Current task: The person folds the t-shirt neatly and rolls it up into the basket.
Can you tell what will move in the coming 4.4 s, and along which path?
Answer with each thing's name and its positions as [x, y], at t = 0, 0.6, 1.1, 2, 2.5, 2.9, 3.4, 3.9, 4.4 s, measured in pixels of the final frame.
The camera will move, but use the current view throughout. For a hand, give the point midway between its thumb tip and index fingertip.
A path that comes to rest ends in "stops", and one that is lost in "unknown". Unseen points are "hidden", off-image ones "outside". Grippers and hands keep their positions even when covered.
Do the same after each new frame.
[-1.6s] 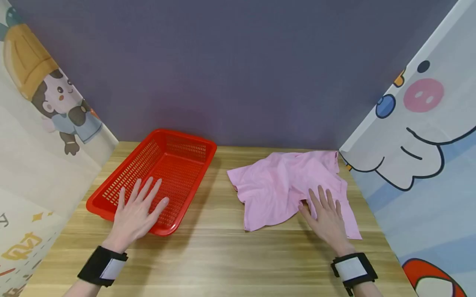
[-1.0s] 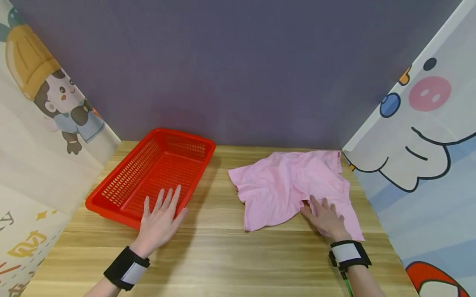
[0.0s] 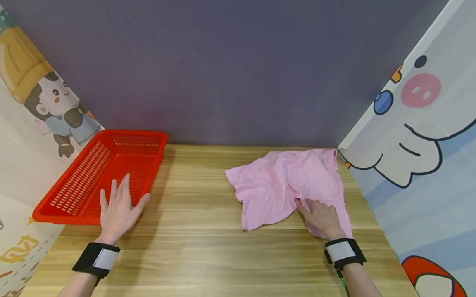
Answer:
pink t-shirt: [289, 184] [288, 184] [280, 184] [266, 189] [254, 194] [245, 205] [233, 219] [233, 218] [249, 202]
left hand: [137, 185] [163, 189] [238, 227] [195, 206] [183, 187] unknown
right hand: [304, 209] [300, 209] [271, 212] [309, 224] [316, 207] unknown

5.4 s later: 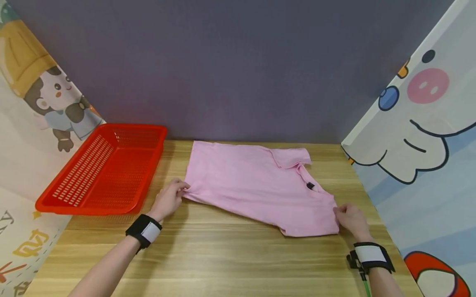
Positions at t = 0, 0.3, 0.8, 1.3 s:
left hand: [186, 193] [178, 202] [180, 215] [179, 226]
right hand: [341, 213] [336, 208] [332, 229] [335, 225]

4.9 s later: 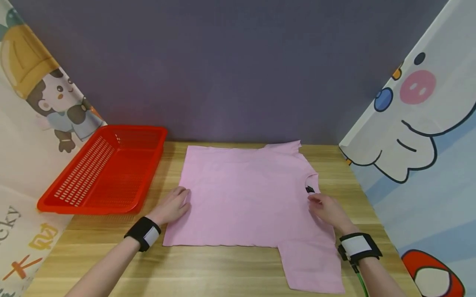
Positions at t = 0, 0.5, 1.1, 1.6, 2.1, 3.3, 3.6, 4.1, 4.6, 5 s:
pink t-shirt: [251, 200] [251, 202] [252, 205] [252, 205] [253, 205] [254, 206] stops
left hand: [189, 199] [188, 196] [187, 203] [188, 229] [180, 254] [180, 244] [179, 243] [177, 249] [173, 248] [167, 243]
right hand: [312, 204] [314, 204] [318, 210] [325, 227] [334, 248] [331, 254] [332, 252] [337, 256] [338, 253] [342, 250]

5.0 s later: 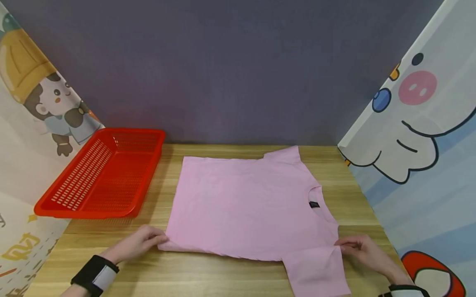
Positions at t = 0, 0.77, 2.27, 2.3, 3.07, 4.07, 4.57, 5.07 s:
pink t-shirt: [252, 211] [251, 203] [250, 197] stops
left hand: [165, 246] [171, 225] [177, 205] [177, 205] [195, 210] [193, 210] unknown
right hand: [341, 251] [338, 231] [329, 215] [328, 215] [330, 243] [317, 220] [307, 188] [302, 183]

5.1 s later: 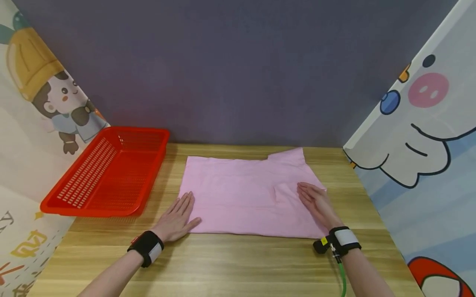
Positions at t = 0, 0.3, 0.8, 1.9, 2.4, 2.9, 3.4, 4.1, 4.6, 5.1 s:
pink t-shirt: [254, 197] [253, 197] [254, 198] [253, 198] [253, 201] [253, 209] [251, 212] stops
left hand: [197, 211] [196, 209] [186, 205] [187, 200] [187, 202] [185, 206] [182, 185] [188, 172] stops
right hand: [307, 185] [326, 197] [330, 220] [321, 220] [323, 224] [327, 225] [324, 206] [311, 180] [311, 183] [311, 178]

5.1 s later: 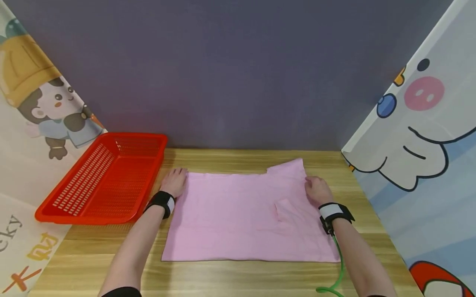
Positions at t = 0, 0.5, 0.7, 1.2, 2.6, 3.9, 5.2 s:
pink t-shirt: [250, 217] [249, 217] [249, 217] [250, 217] [253, 220] [253, 225] [254, 226]
left hand: [186, 175] [187, 175] [188, 174] [190, 178] [182, 190] [198, 203] [201, 204]
right hand: [309, 181] [309, 180] [310, 176] [311, 174] [321, 181] [319, 185] [315, 203]

